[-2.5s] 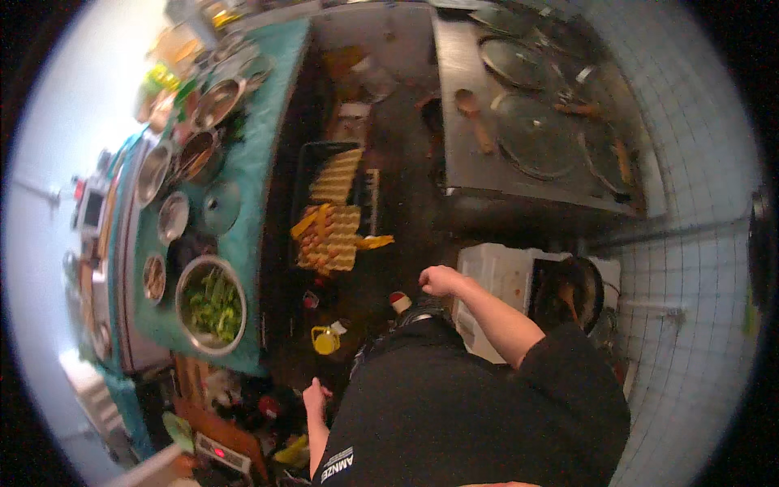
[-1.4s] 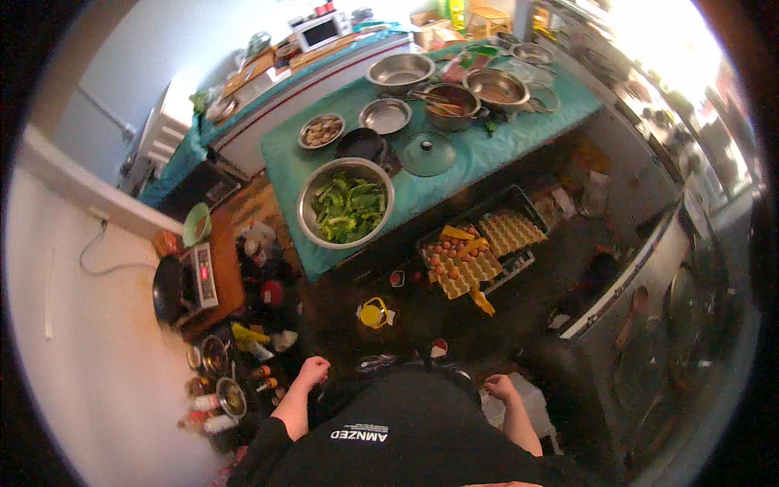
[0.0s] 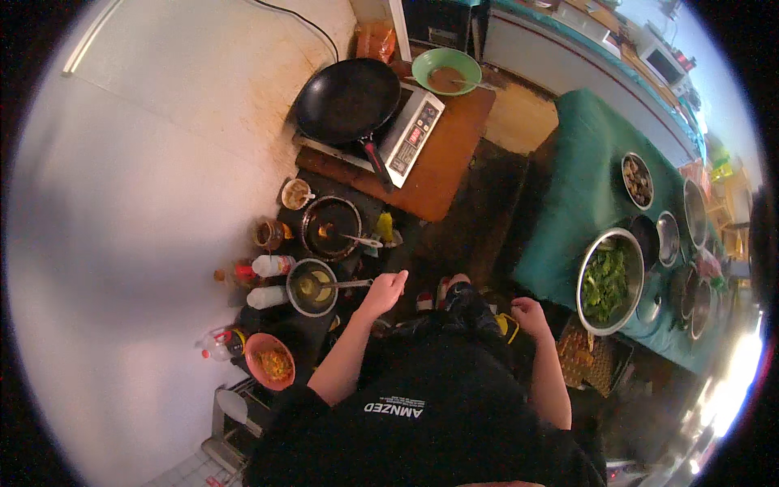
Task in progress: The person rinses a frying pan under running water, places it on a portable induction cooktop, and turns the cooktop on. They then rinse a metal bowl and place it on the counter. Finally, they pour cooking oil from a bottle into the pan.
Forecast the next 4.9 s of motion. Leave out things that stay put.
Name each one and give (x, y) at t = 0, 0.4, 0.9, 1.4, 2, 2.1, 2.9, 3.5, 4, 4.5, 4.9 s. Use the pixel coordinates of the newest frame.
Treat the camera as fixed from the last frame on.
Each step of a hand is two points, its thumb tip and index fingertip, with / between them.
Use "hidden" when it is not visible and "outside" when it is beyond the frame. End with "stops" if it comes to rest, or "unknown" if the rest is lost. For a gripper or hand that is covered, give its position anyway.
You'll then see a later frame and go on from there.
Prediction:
wooden spatula: hidden hidden hidden hidden hidden hidden hidden (702, 229) (702, 229) (700, 231) (714, 211)
left hand: (407, 272)/(399, 293) (411, 221)/(408, 242) (474, 128)/(471, 143) (496, 98)/(489, 103) (446, 56)/(433, 65) (430, 55)/(419, 66) (520, 34)/(519, 37) (618, 86)/(615, 88) (685, 187)/(683, 191) (685, 224)/(685, 226) (700, 200)/(701, 200)
right hand: (513, 309)/(513, 305) (527, 202)/(526, 217) (546, 152)/(544, 151) (538, 107)/(536, 109) (562, 73)/(561, 77) (569, 78)/(567, 81) (602, 119)/(602, 123) (628, 143)/(635, 162) (608, 145)/(603, 151) (596, 97)/(592, 95) (616, 104)/(615, 99)

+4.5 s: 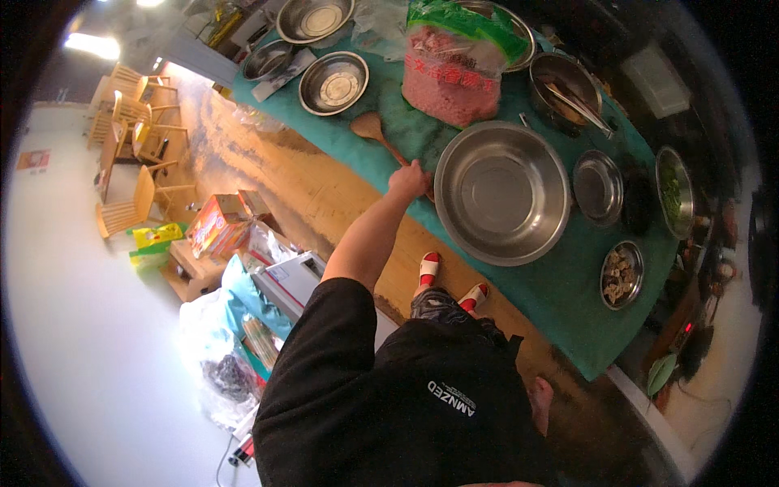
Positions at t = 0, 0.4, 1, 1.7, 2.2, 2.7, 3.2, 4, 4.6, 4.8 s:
wooden spatula: (388, 146) (376, 173) (562, 279) (596, 328) (593, 315) (567, 308) (616, 331) stops
left hand: (426, 174)/(416, 169) (399, 207)/(395, 205) (487, 315)/(492, 307) (555, 328)/(565, 325) (563, 320)/(565, 313) (549, 318)/(548, 311) (637, 338)/(634, 331) (690, 276)/(687, 271) (695, 269)/(693, 265) (697, 246)/(694, 242)
right hand: (534, 379)/(531, 381) (520, 375)/(515, 381) (508, 379)/(509, 377) (519, 417)/(518, 413) (516, 422)/(516, 418) (566, 425)/(565, 422) (571, 418)/(570, 420) (603, 378)/(600, 374) (626, 346)/(627, 342) (634, 340)/(636, 338)

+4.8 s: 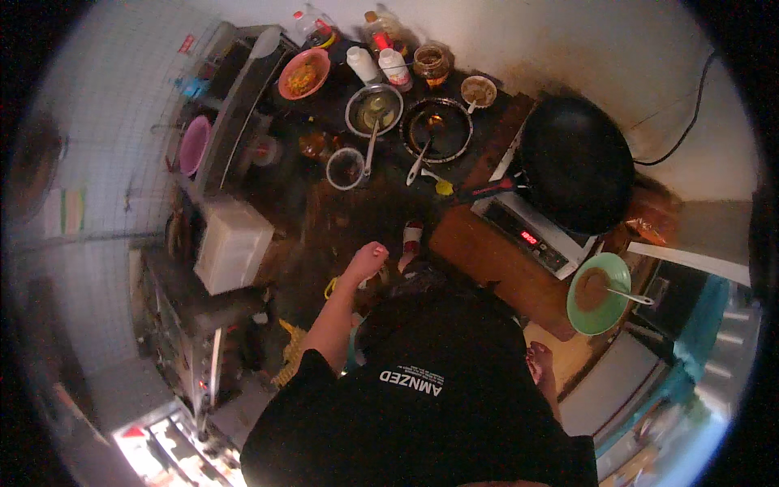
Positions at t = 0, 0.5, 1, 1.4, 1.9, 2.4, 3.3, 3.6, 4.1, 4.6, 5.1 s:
large plastic bottle of cooking oil: (316, 145) (316, 145) (316, 145) (316, 145) (316, 145) (316, 145) (284, 150) (260, 157) (311, 187) (379, 220) (392, 226)
small yellow bottle cap: hidden hidden hidden hidden (305, 146) (305, 146) (274, 147) (245, 150) hidden hidden hidden
left hand: (386, 253)/(384, 254) (338, 228)/(334, 232) (356, 206)/(355, 209) (313, 226)/(309, 231) (292, 195)/(293, 200) (314, 165)/(314, 164) (276, 164)/(277, 162) (244, 178)/(246, 176) (274, 212)/(276, 209) (334, 233)/(337, 231) (346, 239)/(350, 233)
right hand: (534, 343)/(532, 342) (460, 358)/(458, 356) (454, 340)/(452, 340) (454, 331)/(452, 331) (424, 318)/(424, 318) (396, 322)/(398, 326) (373, 286)/(377, 283) (277, 183)/(281, 174) (286, 211)/(293, 197) (348, 235)/(354, 226) (362, 242)/(373, 227)

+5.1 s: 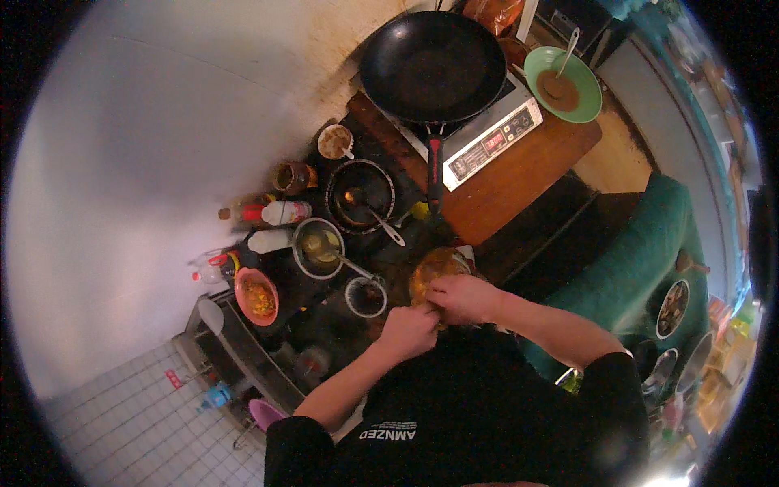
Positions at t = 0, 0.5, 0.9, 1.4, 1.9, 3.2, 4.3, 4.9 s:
large plastic bottle of cooking oil: (438, 278) (433, 290) (431, 282) (437, 280) (431, 283) (502, 272) (563, 138) (560, 135)
small yellow bottle cap: hidden hidden hidden (491, 213) (508, 195) stops
left hand: (433, 328)/(429, 322) (433, 328)/(431, 323) (433, 325)/(430, 320) (430, 324)/(424, 320) (429, 331)/(421, 323) (494, 363)/(475, 350) (561, 119)/(548, 101) (541, 109)/(529, 89)
right hand: (442, 314)/(432, 298) (444, 321)/(433, 301) (444, 313)/(434, 293) (484, 220)/(486, 212) (505, 205)/(514, 199) (498, 246)/(483, 235) (579, 171)/(583, 160) (578, 166)/(585, 153)

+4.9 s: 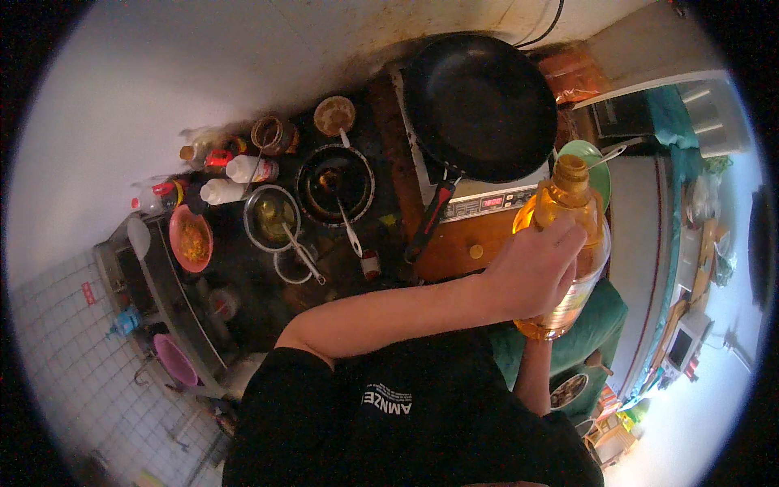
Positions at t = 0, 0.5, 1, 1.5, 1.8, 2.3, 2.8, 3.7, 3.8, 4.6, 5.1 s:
large plastic bottle of cooking oil: (560, 256) (556, 247) (555, 243) (555, 243) (559, 240) (562, 211) (412, 304) (263, 335) (260, 342) (260, 315) (265, 272)
left hand: (570, 263)/(575, 241) (562, 231)/(557, 210) (557, 215)/(549, 196) (556, 214)/(548, 198) (568, 218)/(557, 203) (619, 314)/(628, 274) (324, 471)/(323, 451) (233, 385)/(234, 387) (231, 385)/(232, 387) (244, 326)/(248, 326) (255, 271)/(250, 265)
right hand: (555, 274)/(566, 261) (561, 270)/(574, 258) (559, 276)/(573, 263) (563, 275)/(572, 260) (560, 272)/(568, 256) (545, 263)/(546, 245) (455, 282)/(424, 268) (472, 244)/(488, 227) (469, 243)/(481, 232) (354, 324)/(360, 322) (294, 309)/(299, 302)

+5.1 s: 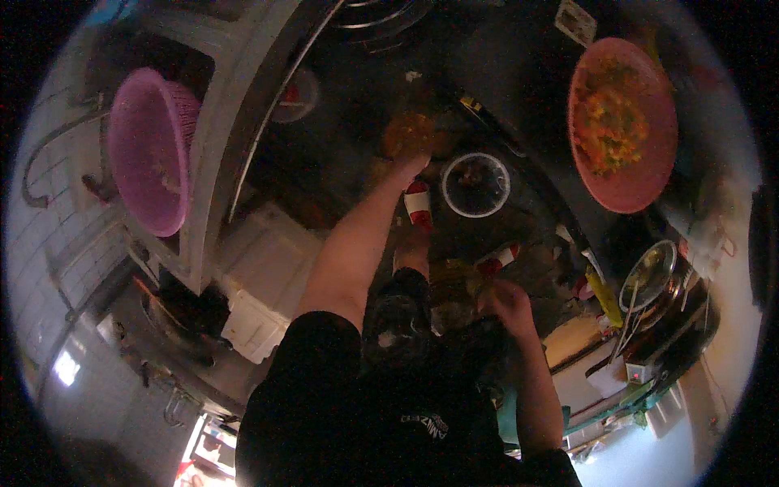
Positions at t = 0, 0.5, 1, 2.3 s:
large plastic bottle of cooking oil: (410, 139) (430, 128) stops
left hand: (435, 147)/(431, 128) (450, 171)/(449, 155) (433, 269)/(425, 268) (434, 260)/(426, 260)
right hand: (491, 296)/(494, 287) (459, 171)/(463, 158) (431, 138)/(426, 121) (448, 219)/(450, 210)

